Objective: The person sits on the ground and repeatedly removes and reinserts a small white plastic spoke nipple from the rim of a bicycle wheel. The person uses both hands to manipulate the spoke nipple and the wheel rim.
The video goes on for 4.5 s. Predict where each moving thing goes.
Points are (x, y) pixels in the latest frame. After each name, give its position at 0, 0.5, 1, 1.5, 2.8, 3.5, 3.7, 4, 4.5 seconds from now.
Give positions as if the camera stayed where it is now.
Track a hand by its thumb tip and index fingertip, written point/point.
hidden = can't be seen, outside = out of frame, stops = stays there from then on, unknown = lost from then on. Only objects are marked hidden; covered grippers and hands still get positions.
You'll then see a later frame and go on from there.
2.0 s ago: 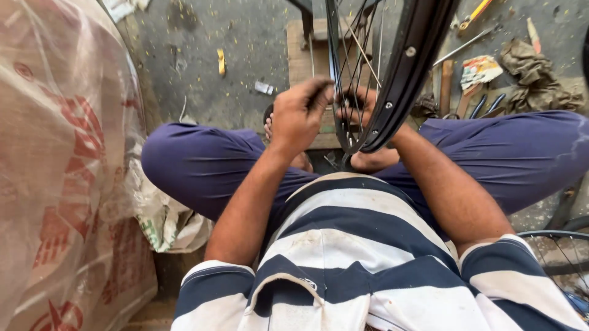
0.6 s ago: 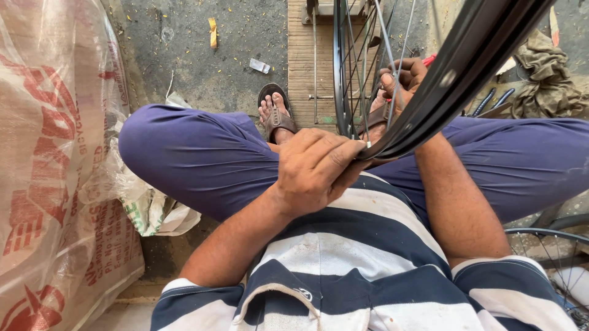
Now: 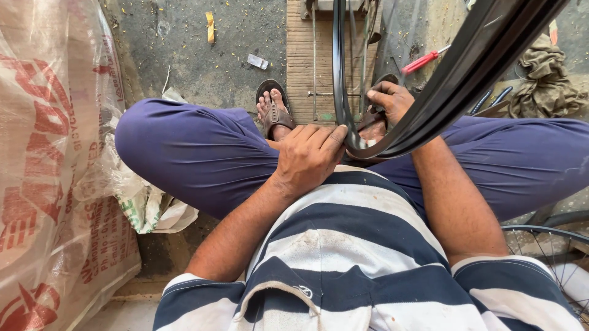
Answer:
black spoked bicycle wheel: (419, 60) (417, 60) (427, 46) (436, 41) (440, 40) (442, 32) (452, 11) outside outside
small round metal spoke wrench: (373, 95) (375, 90) (370, 82) (360, 97) (355, 104) (352, 95) (350, 95) (343, 106) (356, 101)
left hand: (343, 146)/(343, 125) (341, 143)/(343, 124) (347, 117)/(342, 92) (364, 77)/(344, 32) (351, 63)/(352, 50) (351, 77)/(355, 67) (350, 83)/(352, 67) (343, 113)/(352, 96) (332, 100)/(328, 84)
right hand: (370, 92)/(367, 96) (377, 84)/(376, 89) (369, 85)/(367, 72) (360, 101)/(365, 82) (357, 108)/(351, 93) (348, 106)/(357, 89) (350, 107)/(359, 91) (361, 111)/(367, 99) (342, 97)/(343, 92)

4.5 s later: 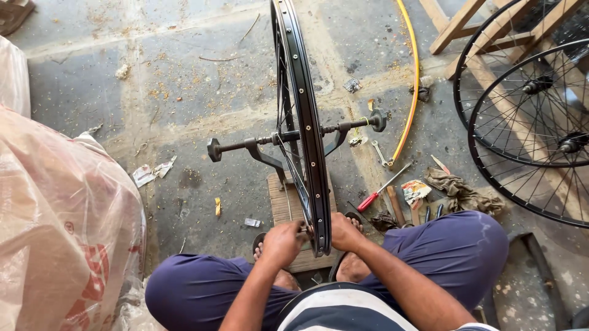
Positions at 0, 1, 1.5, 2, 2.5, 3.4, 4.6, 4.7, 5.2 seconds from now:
black spoked bicycle wheel: (299, 131) (344, 195) (349, 195) (349, 194) (349, 192) (361, 185) stops
small round metal spoke wrench: (325, 229) (340, 218) (343, 220) (342, 220) (330, 217) (319, 226) (326, 224) (323, 227) (321, 227)
left hand: (308, 232)/(303, 222) (321, 260)/(316, 244) (320, 260)/(315, 243) (322, 261)/(316, 244) (313, 241)/(308, 229) (317, 216)/(317, 210) (324, 211)/(311, 194) stops
right hand: (316, 230)/(316, 227) (344, 214)/(343, 208) (345, 215)/(343, 210) (343, 214)/(342, 210) (332, 215)/(330, 208) (317, 227)/(317, 218) (327, 221)/(324, 215) (325, 225)/(323, 218) (322, 229)/(319, 217)

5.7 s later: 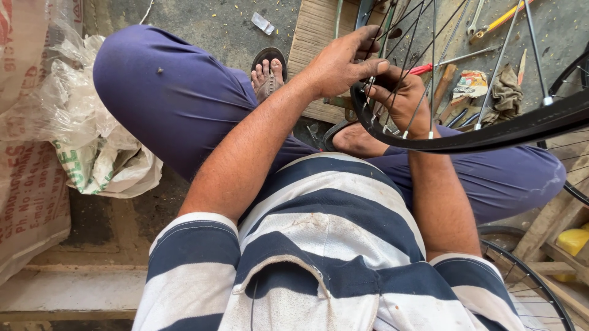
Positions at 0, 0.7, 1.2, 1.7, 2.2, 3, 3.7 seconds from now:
black spoked bicycle wheel: (469, 60) (432, 62) (469, 65) (445, 73) (444, 74) (464, 47) (466, 50)
small round metal spoke wrench: (369, 86) (360, 82) (406, 63) (401, 66) (401, 67) (374, 71) (378, 94)
left hand: (384, 65)/(376, 25) (396, 41)/(385, 8) (392, 143)/(402, 119) (356, 134)/(365, 114) (355, 132)/(363, 112) (370, 59)/(378, 46) (374, 97)/(374, 73)
right hand: (369, 89)/(367, 72) (359, 90)/(369, 82) (404, 68)/(416, 55) (403, 68)/(412, 56) (403, 68)/(410, 56) (376, 73)/(382, 60) (381, 105)/(386, 95)

